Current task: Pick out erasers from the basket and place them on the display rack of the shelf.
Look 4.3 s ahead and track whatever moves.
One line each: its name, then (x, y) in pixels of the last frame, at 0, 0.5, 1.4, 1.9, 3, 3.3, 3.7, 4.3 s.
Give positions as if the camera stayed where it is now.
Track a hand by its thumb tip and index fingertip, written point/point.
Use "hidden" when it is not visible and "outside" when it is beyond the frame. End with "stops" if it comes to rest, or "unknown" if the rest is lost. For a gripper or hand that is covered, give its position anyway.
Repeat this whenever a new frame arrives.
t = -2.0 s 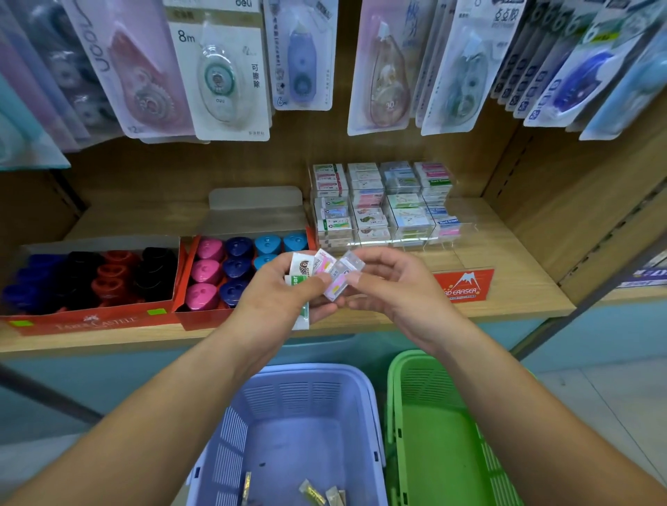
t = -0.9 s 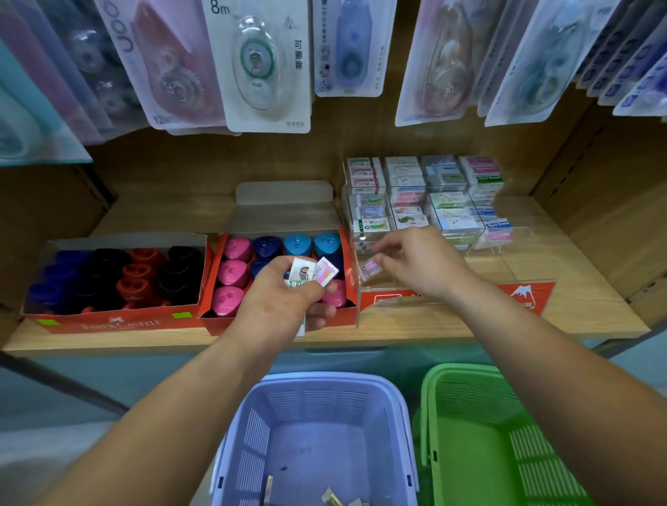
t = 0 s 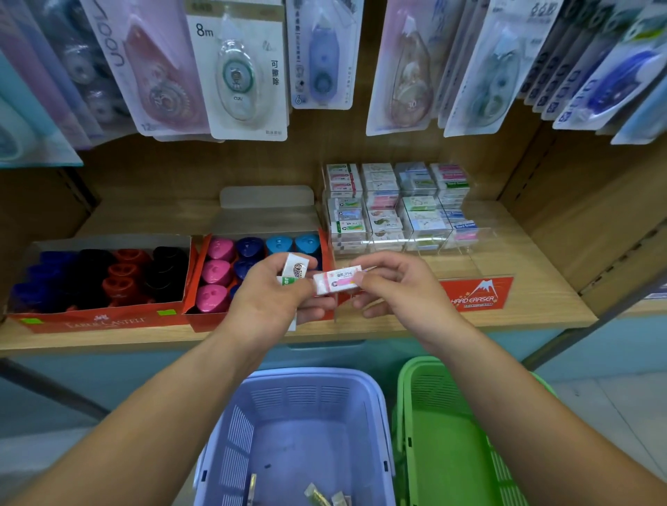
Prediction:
white eraser with pink label: (340, 280) (352, 250) (355, 261) stops
white eraser with brown picture: (296, 267) (287, 270) (293, 274) (324, 275) (399, 209) (382, 211) stops
green and white eraser: (289, 287) (283, 283) (287, 317) (305, 286) (314, 266) (313, 261) (322, 262) (410, 269)
left hand: (315, 279)/(319, 264) (302, 281)/(303, 274) (310, 281)/(301, 265) (328, 285)/(325, 268) (324, 279)/(316, 251) (317, 273)/(320, 248) (317, 277)/(315, 252) (354, 297)/(355, 277)
right hand: (354, 278)/(351, 267) (360, 240)/(364, 236) (371, 248)/(371, 244) (338, 273)/(332, 263) (399, 211)/(410, 196) (383, 209)/(385, 197) (367, 226)/(358, 224) (424, 267)/(424, 252)

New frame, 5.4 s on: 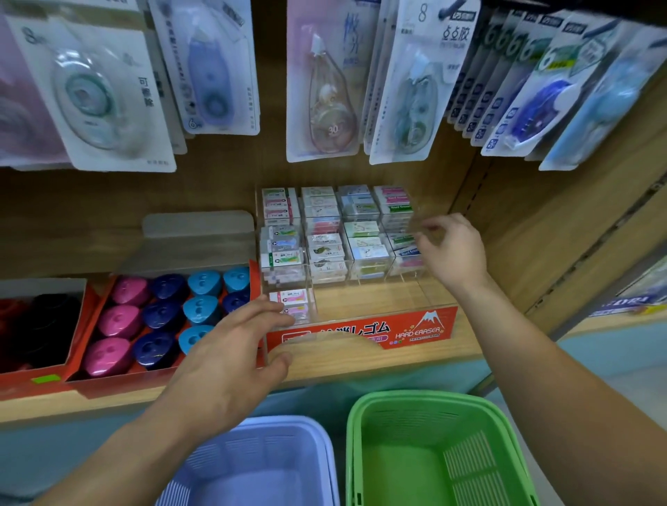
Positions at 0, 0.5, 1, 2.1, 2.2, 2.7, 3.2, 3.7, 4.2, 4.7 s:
left hand: (294, 347)/(297, 309) (223, 478)/(230, 421) outside outside outside outside outside outside outside outside
right hand: (419, 235)/(420, 226) (373, 392)/(376, 375) outside outside outside outside outside outside outside outside

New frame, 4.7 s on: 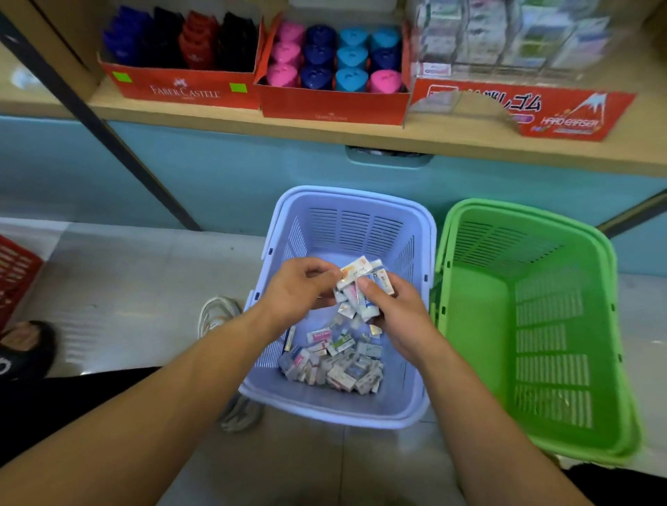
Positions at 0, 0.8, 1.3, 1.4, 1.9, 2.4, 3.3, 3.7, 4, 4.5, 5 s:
handful of small erasers: (361, 286) (353, 293) (354, 286) (349, 286) (339, 292) (336, 295) (329, 297) (334, 301) (327, 297) (331, 286) (372, 221)
white eraser with blue stripe: (381, 278) (386, 282) (389, 275) (384, 275) (370, 281) (370, 288) (364, 286) (375, 289) (367, 289) (373, 284) (427, 223)
left hand: (338, 274)/(341, 276) (334, 293)/(338, 286) (358, 285)/(348, 283) (348, 284)/(344, 282) (341, 286)/(341, 290) (338, 290)/(340, 288) (342, 299)/(337, 294) (344, 303)/(344, 284) (344, 298)/(335, 284) (355, 285)/(344, 272) (400, 228)/(392, 206)
right hand: (358, 280)/(353, 279) (363, 284)/(365, 284) (365, 270)/(372, 272) (359, 273)/(367, 275) (352, 274)/(352, 284) (347, 283)/(351, 292) (353, 304)/(348, 296) (354, 297)/(357, 288) (353, 294)/(348, 288) (353, 292)/(354, 280) (426, 222)/(411, 228)

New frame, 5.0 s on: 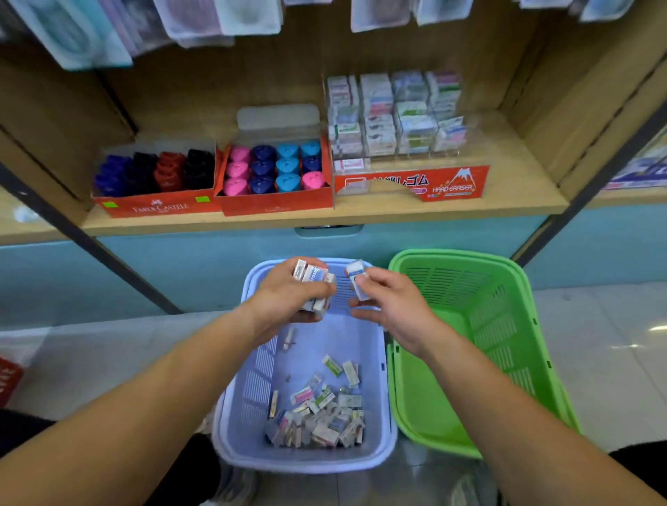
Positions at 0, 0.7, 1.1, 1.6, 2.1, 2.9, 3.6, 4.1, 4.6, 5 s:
handful of small erasers: (315, 284) (338, 177) (347, 160) (342, 160) (307, 157) (301, 152) (301, 159) (311, 153) (306, 151) (299, 147)
white eraser with blue stripe: (359, 279) (440, 162) (468, 103) (461, 101) (375, 136) hidden hidden hidden hidden hidden
white eraser with red-orange picture: hidden hidden hidden hidden hidden (317, 159) (351, 158) (379, 121) stops
left hand: (337, 286)/(329, 270) (366, 174)/(352, 162) (372, 158)/(359, 145) (367, 161)/(354, 149) (332, 156)/(319, 144) (323, 143)/(314, 136) (325, 156)/(316, 145) (335, 149)/(329, 146) (328, 149)/(322, 144) (323, 149)/(316, 138)
right hand: (357, 278)/(347, 284) (446, 165)/(453, 153) (476, 97)/(479, 91) (471, 95)/(470, 88) (382, 131)/(384, 124) (320, 163)/(320, 140) (358, 155)/(367, 148) (383, 111)/(389, 107) (347, 141)/(338, 137) (342, 150)/(341, 136)

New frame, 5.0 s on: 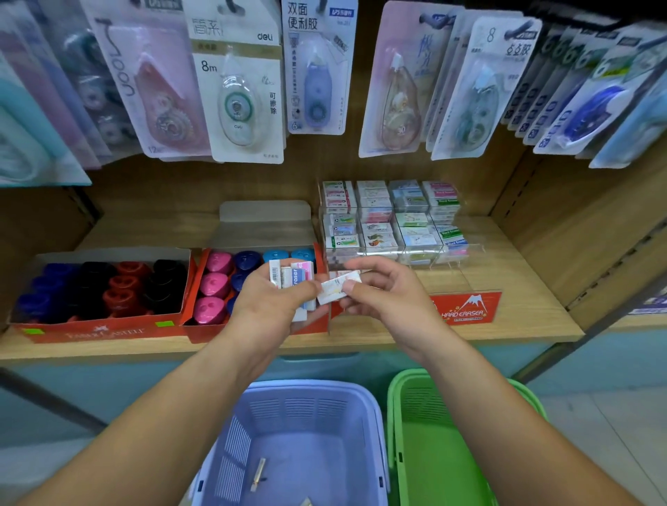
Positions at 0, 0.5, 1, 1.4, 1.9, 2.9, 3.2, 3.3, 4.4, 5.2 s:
handful of small erasers: (293, 282) (307, 295) (310, 288) (301, 284) (303, 285) (341, 287) (336, 285) (336, 285) (303, 298) (338, 290)
white eraser with dark picture: (339, 287) (370, 287) (387, 223) (375, 232) stops
pink sleeved eraser: hidden hidden (324, 277) (324, 275) (338, 278) (467, 224) (451, 217) (452, 217) (453, 230) (453, 230)
blue sleeved eraser: hidden hidden hidden hidden (315, 284) (363, 283) (356, 280) (356, 280) (347, 303) (468, 231)
left hand: (322, 287)/(313, 270) (334, 304)/(324, 288) (338, 292)/(322, 277) (332, 288)/(315, 271) (339, 295)/(325, 272) (373, 301)/(359, 281) (361, 298)/(353, 277) (360, 299)/(352, 278) (343, 318)/(336, 293) (359, 307)/(356, 292)
right hand: (345, 287)/(343, 269) (362, 277)/(365, 263) (396, 217)/(397, 207) (386, 229)/(383, 220) (345, 277)/(339, 264) (479, 227)/(480, 218) (462, 211)/(458, 202) (464, 210)/(457, 203) (356, 295)/(358, 297) (474, 223)/(482, 223)

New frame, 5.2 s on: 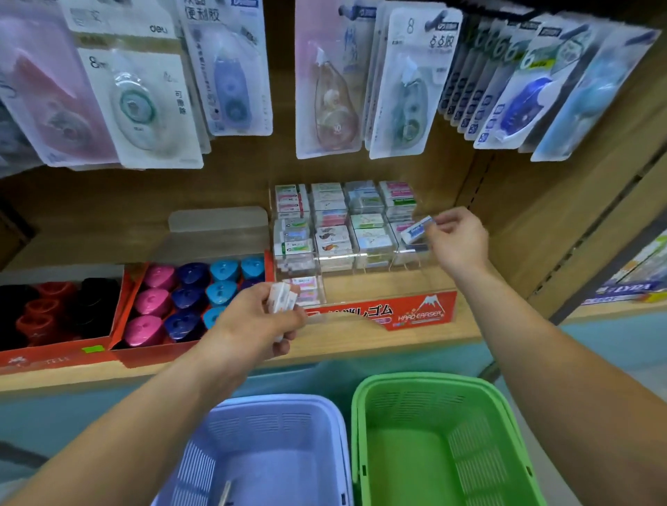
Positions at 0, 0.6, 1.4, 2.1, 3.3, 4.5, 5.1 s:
white eraser with orange picture: hidden (301, 301) (302, 321) (338, 219) (326, 225) hidden hidden
white eraser with small orange print: hidden hidden (257, 305) (258, 284) (341, 236) hidden hidden
slim white and pink eraser: (225, 492) (225, 492) (225, 492) (225, 492) (225, 492) (225, 492) outside
left hand: (305, 316)/(303, 300) (307, 316)/(302, 288) (277, 324)/(279, 295) (262, 298)/(266, 277) (278, 298)/(275, 269) outside outside
right hand: (427, 222)/(434, 221) (422, 238)/(421, 225) (314, 314)/(302, 299) (347, 215)/(351, 204) (349, 228)/(352, 222) outside outside

